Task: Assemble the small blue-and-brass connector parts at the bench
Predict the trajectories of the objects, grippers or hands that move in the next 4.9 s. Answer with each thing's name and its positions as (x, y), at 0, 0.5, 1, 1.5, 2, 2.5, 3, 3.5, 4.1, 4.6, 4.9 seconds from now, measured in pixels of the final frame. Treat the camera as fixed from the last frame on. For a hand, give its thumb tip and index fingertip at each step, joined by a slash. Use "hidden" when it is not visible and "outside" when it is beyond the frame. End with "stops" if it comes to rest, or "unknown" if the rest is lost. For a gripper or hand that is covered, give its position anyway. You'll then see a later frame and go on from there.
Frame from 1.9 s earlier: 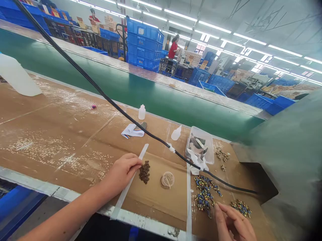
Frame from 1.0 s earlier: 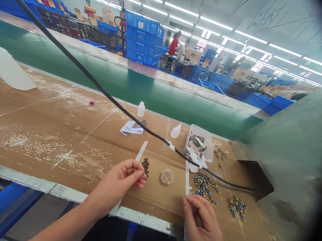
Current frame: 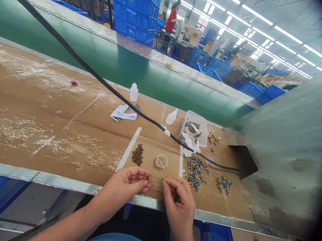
thin wooden toothpick: (162, 164) (162, 164) (162, 164) (162, 164) (163, 163) (163, 165) (164, 166) (164, 166) (163, 165) (169, 169) (157, 179)
right hand: (167, 185)/(164, 182) (167, 185)/(164, 183) (167, 185)/(164, 182) (166, 173)/(164, 168) (168, 170)/(167, 166) (169, 170)/(167, 168) (170, 170)/(168, 169) (170, 170)/(168, 170) (170, 169)/(168, 169) (179, 174)/(176, 175) (170, 183)/(167, 184)

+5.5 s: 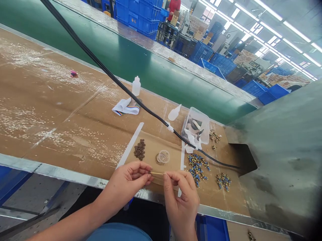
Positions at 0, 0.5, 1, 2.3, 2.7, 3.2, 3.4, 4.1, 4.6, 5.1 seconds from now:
thin wooden toothpick: (158, 174) (158, 175) (158, 175) (159, 175) (157, 176) (168, 163) (166, 164) (166, 156) stops
right hand: (168, 178)/(165, 177) (167, 180)/(164, 178) (167, 181)/(163, 180) (168, 180)/(165, 178) (166, 182)/(162, 180) (177, 167)/(175, 165) (178, 167)/(175, 168) (175, 161)/(171, 158) (204, 184)/(200, 183) (192, 184)/(190, 177)

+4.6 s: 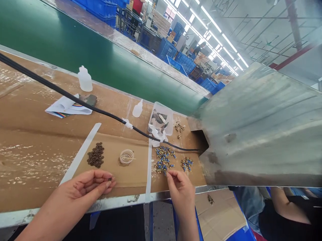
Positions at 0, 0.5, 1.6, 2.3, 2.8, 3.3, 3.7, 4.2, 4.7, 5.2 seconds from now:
blue-and-brass connector: hidden (156, 173) (160, 174) (159, 178) (138, 179) (118, 182) (115, 183) stops
right hand: (169, 174)/(167, 174) (159, 177)/(157, 172) (164, 178)/(160, 177) (159, 179)/(160, 176) (138, 181)/(135, 176) (121, 184)/(124, 182) (118, 187)/(119, 184) stops

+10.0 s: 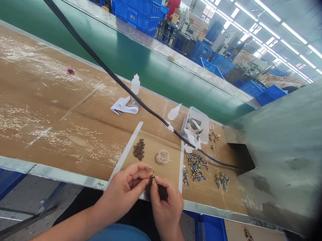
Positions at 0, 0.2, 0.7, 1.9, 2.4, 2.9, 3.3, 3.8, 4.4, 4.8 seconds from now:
blue-and-brass connector: (153, 175) (153, 175) (153, 175) (152, 178) (163, 180) (217, 179) hidden hidden hidden hidden
small brown disc: hidden hidden hidden hidden hidden hidden hidden (138, 148) (132, 147) (147, 169)
left hand: (150, 180)/(152, 171) (150, 179)/(153, 170) (150, 179)/(152, 170) (147, 176)/(147, 165) (147, 175)/(145, 161) (149, 178)/(152, 174) (143, 172)/(145, 172) (136, 149)/(140, 152) (132, 146)/(132, 148) (149, 166)/(148, 168)
right hand: (156, 184)/(155, 181) (155, 184)/(155, 182) (155, 184)/(155, 182) (153, 188)/(149, 185) (167, 188)/(164, 185) (219, 184)/(218, 182) (196, 181)/(198, 178) (172, 180)/(171, 177) stops

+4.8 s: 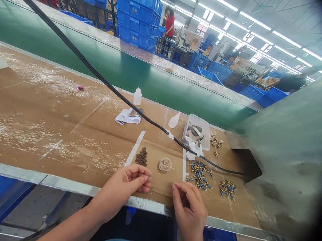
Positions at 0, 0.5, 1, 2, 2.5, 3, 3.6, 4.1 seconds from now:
small brown disc: (149, 177) (152, 180) (152, 181) (153, 182) (153, 181) (152, 182) (153, 182) (152, 193)
left hand: (151, 174)/(151, 176) (153, 179)/(153, 178) (153, 183)/(154, 178) stops
right hand: (176, 189)/(174, 186) (167, 186)/(164, 185) (168, 185)/(166, 184) (173, 176)/(177, 171) (173, 172)/(171, 170) (172, 171)/(170, 169) (172, 171)/(171, 171) (176, 173)/(175, 171)

